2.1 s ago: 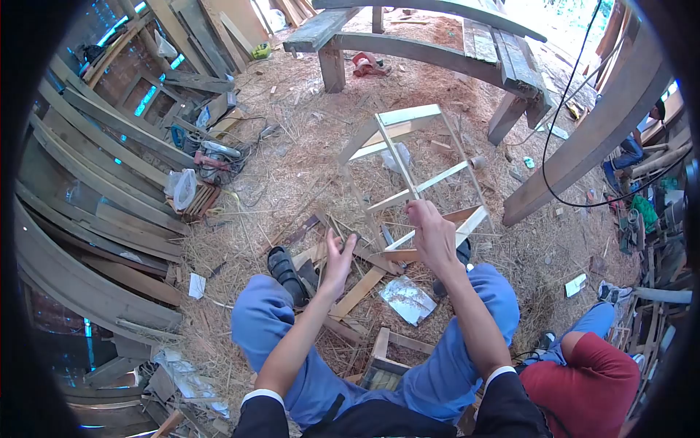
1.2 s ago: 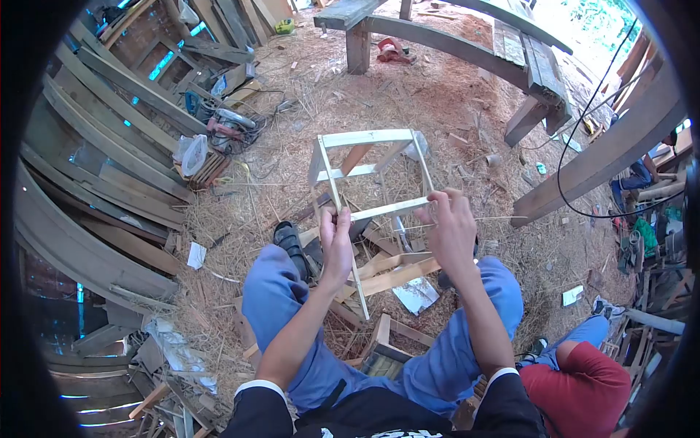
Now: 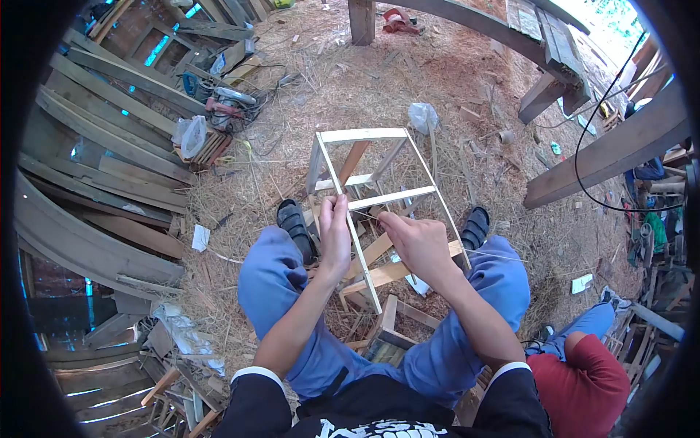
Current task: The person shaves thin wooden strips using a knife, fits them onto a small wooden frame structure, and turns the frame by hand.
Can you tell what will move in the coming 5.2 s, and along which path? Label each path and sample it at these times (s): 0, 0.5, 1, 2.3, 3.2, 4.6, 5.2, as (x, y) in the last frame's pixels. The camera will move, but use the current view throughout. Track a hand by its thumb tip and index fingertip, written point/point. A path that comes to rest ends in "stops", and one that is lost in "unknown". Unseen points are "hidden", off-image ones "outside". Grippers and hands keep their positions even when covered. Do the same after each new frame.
thin wooden strip: (432, 235) (431, 239) (420, 259) (404, 307) (400, 294) (396, 296) (395, 289)
left hand: (338, 194)/(346, 206) (342, 196)/(349, 207) (356, 215)/(359, 220) (348, 200)/(353, 208) (355, 206)/(359, 213) (358, 213)/(362, 217) (359, 211)/(363, 218)
right hand: (387, 229)/(387, 220) (383, 232)/(386, 227) (373, 237)/(376, 234) (372, 243)/(378, 251) (372, 230)/(373, 237) (375, 242)/(377, 246) (375, 238)/(379, 243)

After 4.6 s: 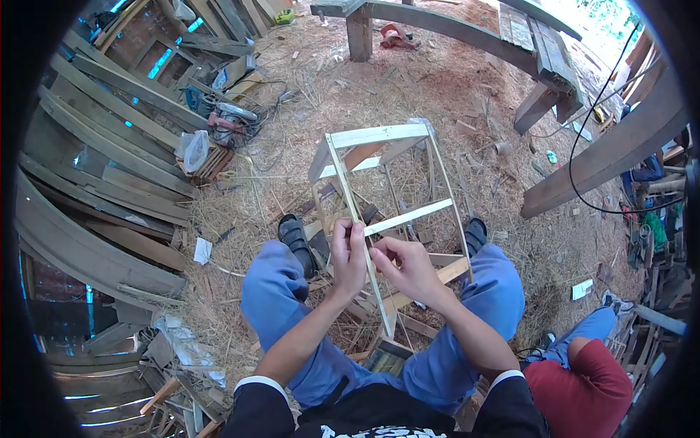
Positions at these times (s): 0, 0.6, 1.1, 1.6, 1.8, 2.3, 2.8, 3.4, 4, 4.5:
small wooden frame structure: (388, 216) (388, 221) (384, 236) (400, 239) (402, 241) stops
thin wooden strip: (394, 304) (393, 297) (372, 277) (377, 272) (379, 275) (383, 278) stops
left hand: (356, 225)/(360, 230) (357, 223)/(362, 230) (363, 242)/(362, 246) (371, 244)/(370, 247) (375, 244)/(372, 247) (377, 247)/(376, 249) stops
right hand: (373, 253)/(375, 257) (373, 249)/(377, 254) (376, 198)/(376, 202) (381, 188)/(376, 198) (382, 189)/(378, 198) (388, 191)/(385, 202) (389, 189)/(385, 200) (391, 188)/(386, 199) stops

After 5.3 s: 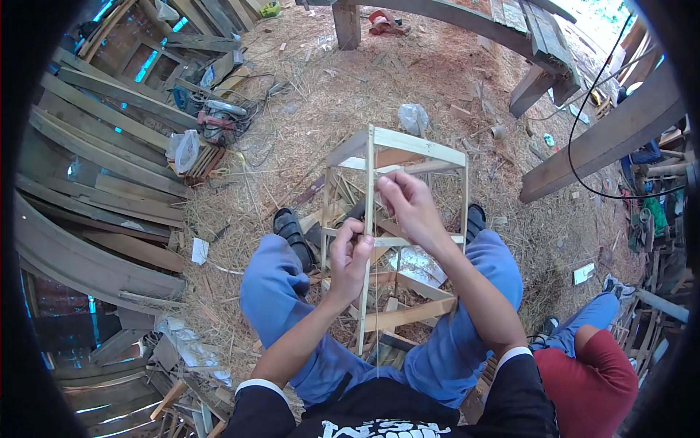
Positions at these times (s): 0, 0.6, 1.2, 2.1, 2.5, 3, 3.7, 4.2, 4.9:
small wooden frame structure: (394, 231) (352, 204) (355, 203) (357, 194) (341, 200) (334, 202) (361, 234) (404, 206) (346, 237)
thin wooden strip: (376, 268) (339, 252) (335, 263) (359, 231) (366, 244) (358, 227) (377, 188) (376, 214) (357, 198)
left hand: (369, 236)/(368, 237) (317, 217)/(318, 222) (310, 225)/(312, 227) (343, 205)/(330, 196) (340, 218)/(321, 205) (352, 208)/(326, 198) (356, 220)/(368, 217) (385, 232)/(382, 215) (352, 212)/(349, 208)
right hand: (380, 181)/(377, 190) (341, 262)/(350, 262) (339, 272)/(347, 271) (369, 247)/(372, 243) (386, 270)/(384, 259) (391, 264)/(394, 241) (416, 223)/(426, 210) (394, 221)/(392, 219) (419, 197)/(429, 180)

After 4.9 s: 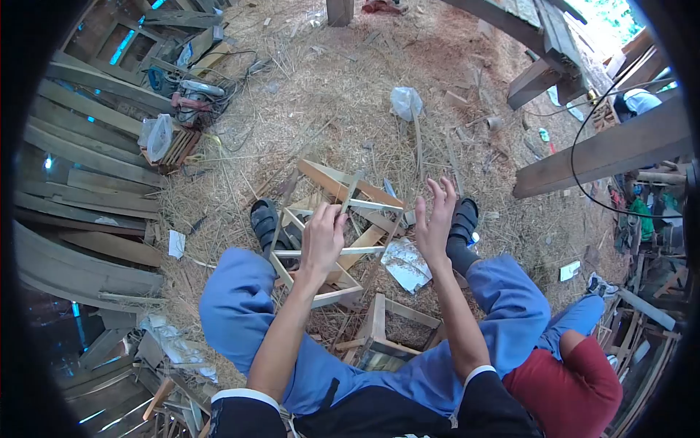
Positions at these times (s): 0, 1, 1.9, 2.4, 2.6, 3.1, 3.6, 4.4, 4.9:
thin wooden strip: (348, 199) (372, 183) (366, 196) (384, 200) (389, 201) (399, 202) (401, 200) (404, 201) (406, 206)
knife with steel blade: (393, 195) (409, 204) (372, 205) (386, 201) (385, 205) (390, 209) (389, 208) (392, 210) (398, 212)
left hand: (342, 215)/(339, 210) (369, 200)/(363, 194) (361, 214)/(361, 215) (368, 210)/(368, 210) (374, 210)/(372, 210) (388, 221)/(384, 219) (383, 215)/(381, 215) (384, 218)/(380, 218) (387, 220)/(383, 221)
right hand: (419, 199)/(431, 181) (409, 203)/(412, 200) (385, 219)/(389, 206) (400, 220)/(403, 210) (400, 218)/(403, 211) (405, 225)/(410, 218) (404, 220)/(409, 213) (405, 218)/(413, 215) (410, 219)/(418, 214)

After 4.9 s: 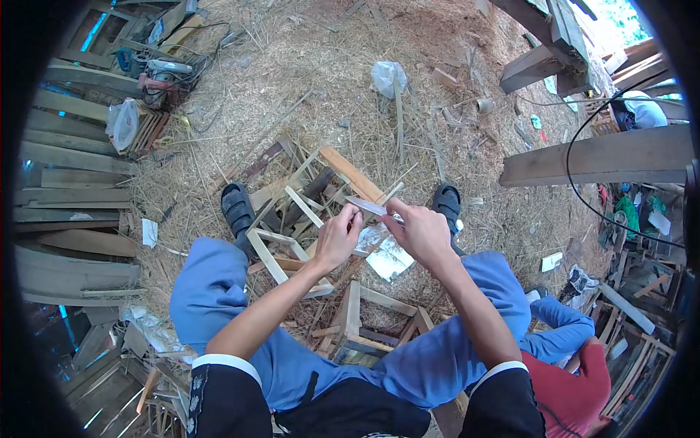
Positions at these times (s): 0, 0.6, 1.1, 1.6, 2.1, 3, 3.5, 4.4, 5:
knife with steel blade: (373, 208) (378, 206) (378, 202) (373, 209) (380, 204) (383, 210) (375, 210) (385, 208) (403, 209)
right hand: (385, 220)/(394, 214) (390, 219)/(401, 213) (387, 209)/(396, 203) (382, 217)/(392, 212) (390, 214)/(401, 210) (395, 216)/(407, 212) (386, 219)/(398, 216) (394, 219)/(405, 215) (414, 219)/(425, 213)

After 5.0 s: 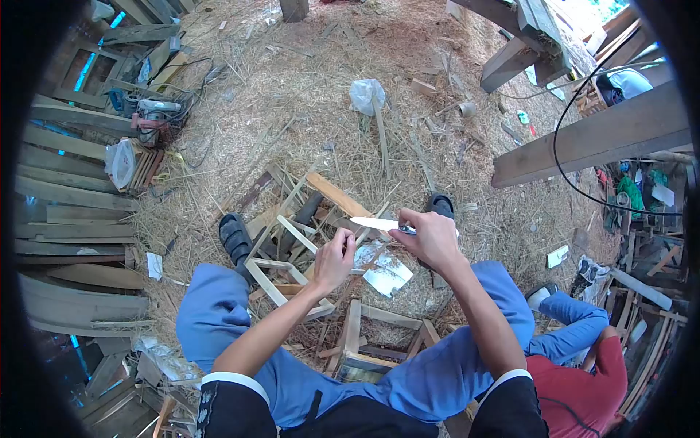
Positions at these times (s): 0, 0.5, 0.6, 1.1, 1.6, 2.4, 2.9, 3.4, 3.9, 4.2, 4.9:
knife with steel blade: (382, 224) (369, 229) (369, 227) (364, 226) (357, 227) (362, 227) (365, 227) (367, 227) (371, 229) (377, 230) (369, 236)
right hand: (394, 233)/(405, 226) (380, 238)/(392, 234) (380, 237)/(390, 232) (373, 237)/(386, 232) (368, 235)/(379, 229) (373, 236)/(384, 229) (376, 238)/(387, 231) (376, 235)/(390, 234) (382, 237)/(393, 235) (387, 239)/(398, 235) (383, 248)/(392, 241)

